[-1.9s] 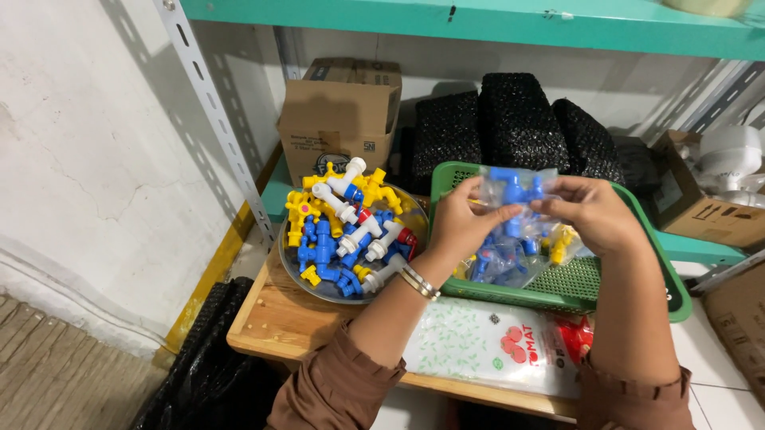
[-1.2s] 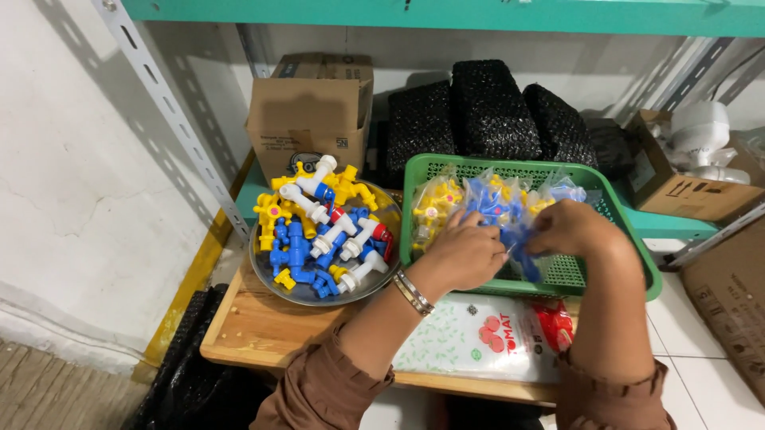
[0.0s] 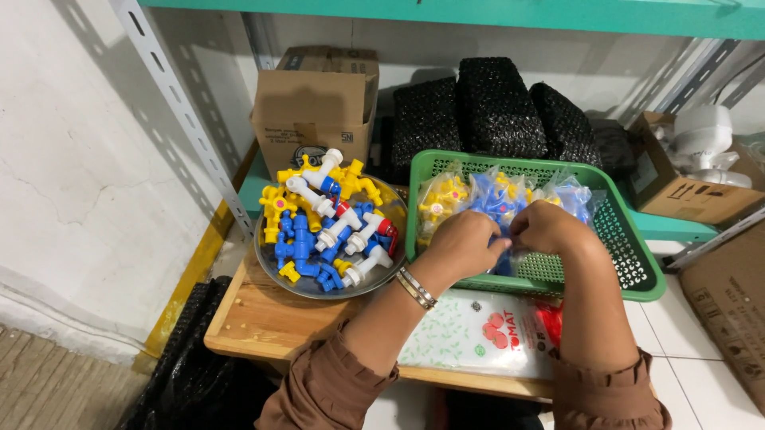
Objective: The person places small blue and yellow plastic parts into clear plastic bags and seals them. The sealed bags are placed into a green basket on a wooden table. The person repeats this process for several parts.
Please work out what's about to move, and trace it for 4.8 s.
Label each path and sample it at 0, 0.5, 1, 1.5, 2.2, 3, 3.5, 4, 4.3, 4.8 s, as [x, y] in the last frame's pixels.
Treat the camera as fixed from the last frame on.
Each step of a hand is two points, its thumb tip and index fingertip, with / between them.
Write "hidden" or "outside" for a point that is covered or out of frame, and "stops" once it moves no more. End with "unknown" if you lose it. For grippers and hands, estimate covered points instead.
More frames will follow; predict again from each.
bagged blue plastic tap: [503, 253] [490, 246] [489, 248] [481, 262] stops
clear plastic bag: hidden hidden hidden hidden [395, 328] [380, 329] [451, 244] [459, 255] [459, 246] [501, 219]
left hand: [501, 243]/[494, 241] [472, 222]/[474, 218] [475, 214]/[473, 211] [442, 236]/[440, 238] [377, 330]/[383, 330] [376, 318]/[380, 316] [474, 204]/[490, 195] [478, 211]/[474, 208] [487, 214]/[483, 210] [469, 261]/[467, 246]
right hand: [507, 244]/[504, 240] [512, 223]/[513, 216] [513, 221]/[511, 206] [462, 222]/[457, 217] [398, 320]/[401, 321] [394, 314]/[394, 307] [538, 204]/[549, 156] [496, 212]/[496, 196] [506, 193]/[511, 186] [553, 170]/[555, 172]

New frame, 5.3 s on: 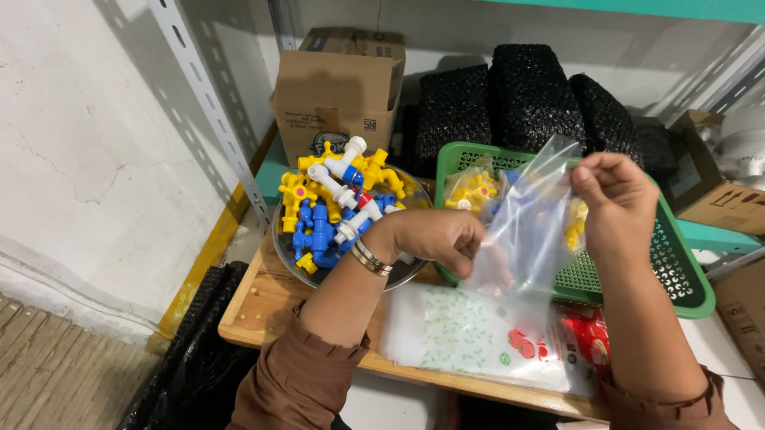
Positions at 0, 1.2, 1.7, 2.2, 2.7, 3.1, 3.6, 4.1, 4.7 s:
clear plastic bag: [524, 233] [492, 259] [504, 282] [495, 265] [519, 289] [488, 278] [491, 269] [483, 281] [486, 247]
left hand: [474, 280]/[464, 265] [513, 202]/[509, 211] [517, 206]/[513, 221] [507, 215]/[503, 226] [509, 248]/[500, 248] [506, 221]/[495, 235] [502, 209]/[486, 223] [504, 199]/[486, 214] [505, 203]/[495, 191]
right hand: [574, 168]/[580, 169] [531, 219]/[526, 227] [534, 213]/[528, 221] [532, 220]/[534, 243] [527, 221]/[534, 239] [536, 220]/[533, 241] [536, 217]/[539, 238] [530, 211]/[533, 231] [538, 188]/[534, 202]

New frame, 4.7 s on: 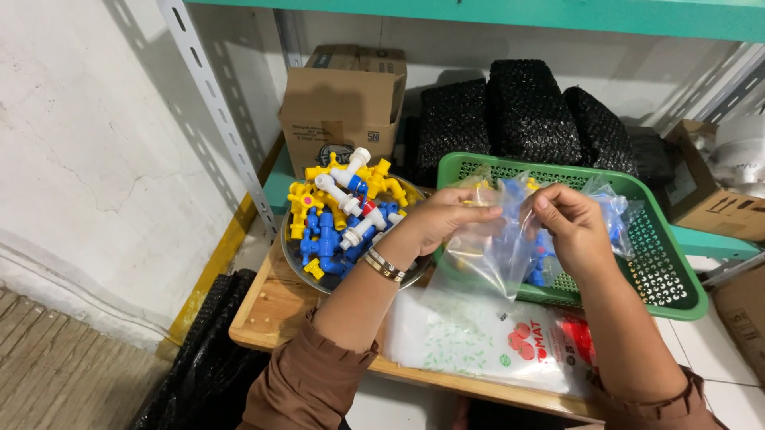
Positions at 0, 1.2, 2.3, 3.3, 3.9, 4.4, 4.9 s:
clear plastic bag: [484, 253] [478, 241] [341, 261] [340, 267] [335, 262] [394, 215] [455, 222]
blue plastic tap: [326, 239] [326, 239] hidden hidden [358, 228] [472, 161] [537, 131]
left hand: [501, 210]/[493, 199] [501, 221]/[505, 206] [358, 222]/[343, 201] [336, 227]/[333, 209] [339, 226]/[334, 206] [419, 192]/[418, 162] [489, 197]/[481, 182]
right hand: [534, 195]/[530, 209] [537, 195]/[525, 192] [399, 235]/[391, 226] [354, 231]/[351, 214] [359, 226]/[368, 205] [494, 147]/[500, 135] [576, 128]/[578, 123]

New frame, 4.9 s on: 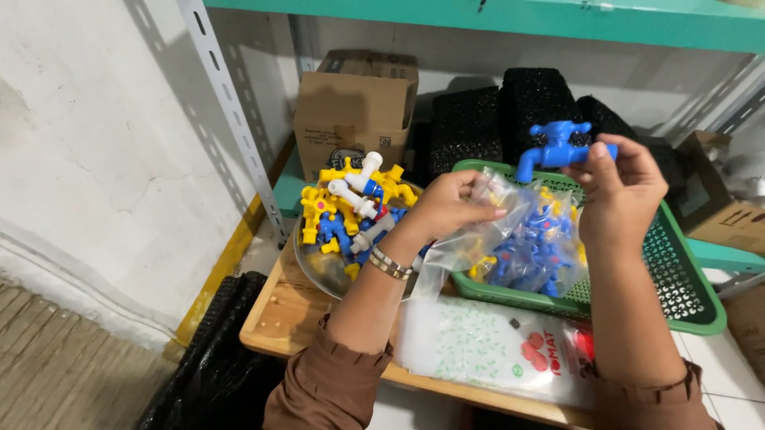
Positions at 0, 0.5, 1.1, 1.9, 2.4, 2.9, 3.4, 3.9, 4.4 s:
clear plastic bag: [469, 239] [473, 229] [483, 243] [480, 253] [484, 261] [486, 270] [490, 268] [503, 266] [509, 263]
blue plastic tap: [559, 150] [552, 153] [539, 159] [540, 158] [527, 170] [516, 206] [510, 217] stops
left hand: [504, 214]/[496, 198] [475, 185]/[493, 174] [500, 228]/[501, 202] [496, 203]/[490, 194] [502, 205]/[484, 199] [503, 212]/[473, 208] [503, 203]/[490, 205] [502, 194]/[488, 213] [501, 196]/[487, 212]
right hand: [596, 146]/[599, 140] [589, 150]/[588, 147] [575, 156]/[576, 148] [577, 154]/[578, 149] [558, 161]/[554, 154] [532, 176]/[521, 166] [520, 186]/[514, 172] [527, 192]/[534, 182] [535, 191]/[542, 181]

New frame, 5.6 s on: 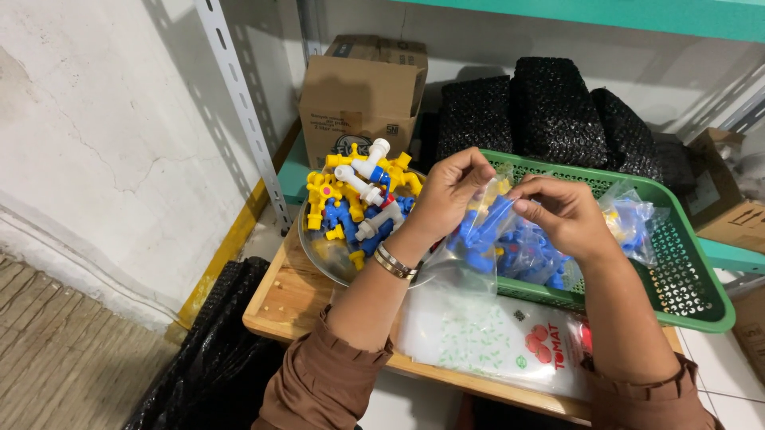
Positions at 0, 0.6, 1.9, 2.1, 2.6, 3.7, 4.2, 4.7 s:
clear plastic bag: [472, 245] [487, 236] [537, 241] [535, 243] [529, 189] [514, 182] [513, 187] [504, 173]
blue plastic tap: [483, 232] [480, 257] [512, 270] [508, 275] [520, 228] [502, 201] [498, 201] [495, 205]
left hand: [494, 167]/[489, 182] [499, 173]/[489, 172] [513, 261]/[528, 249] [516, 267]/[529, 255] [519, 226]/[531, 198] [482, 157]/[486, 157] [475, 155]/[482, 156] [468, 160]/[476, 157]
right hand: [510, 206]/[508, 203] [531, 191]/[520, 203] [666, 153]/[593, 196] [578, 193]/[561, 200] [632, 160]/[576, 140] [536, 173]/[545, 167] [536, 169]/[545, 163] [535, 163]/[567, 145]

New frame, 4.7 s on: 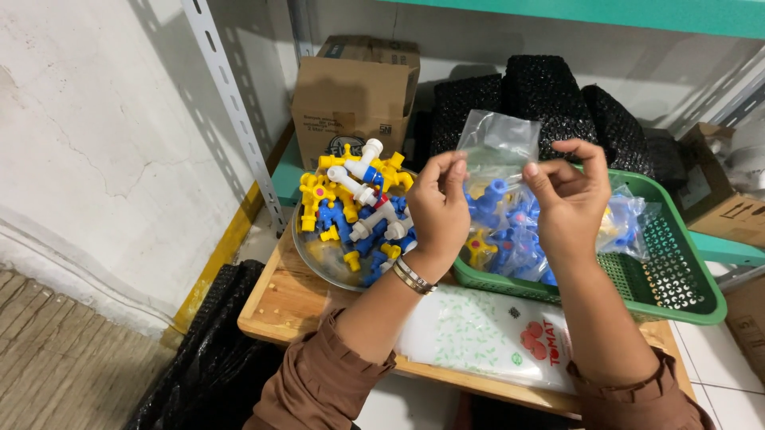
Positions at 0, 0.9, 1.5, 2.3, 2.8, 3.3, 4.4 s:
clear plastic bag: [494, 173] [504, 177] [497, 167] [492, 170] [485, 175] [476, 203] [497, 189]
blue plastic tap: [485, 205] [481, 213] [475, 203] [475, 202] [479, 207] [476, 205] [502, 198]
left hand: [457, 161]/[465, 157] [465, 161]/[469, 138] [449, 149]/[451, 136] [444, 148]/[448, 140] [453, 155]/[455, 147] [448, 151]/[430, 139] [516, 201]/[485, 177]
right hand: [524, 162]/[556, 143] [557, 174]/[553, 166] [507, 180]/[508, 167] [521, 166]/[517, 169] [521, 177]/[497, 165] [458, 220]/[471, 190] [509, 181]/[524, 155]

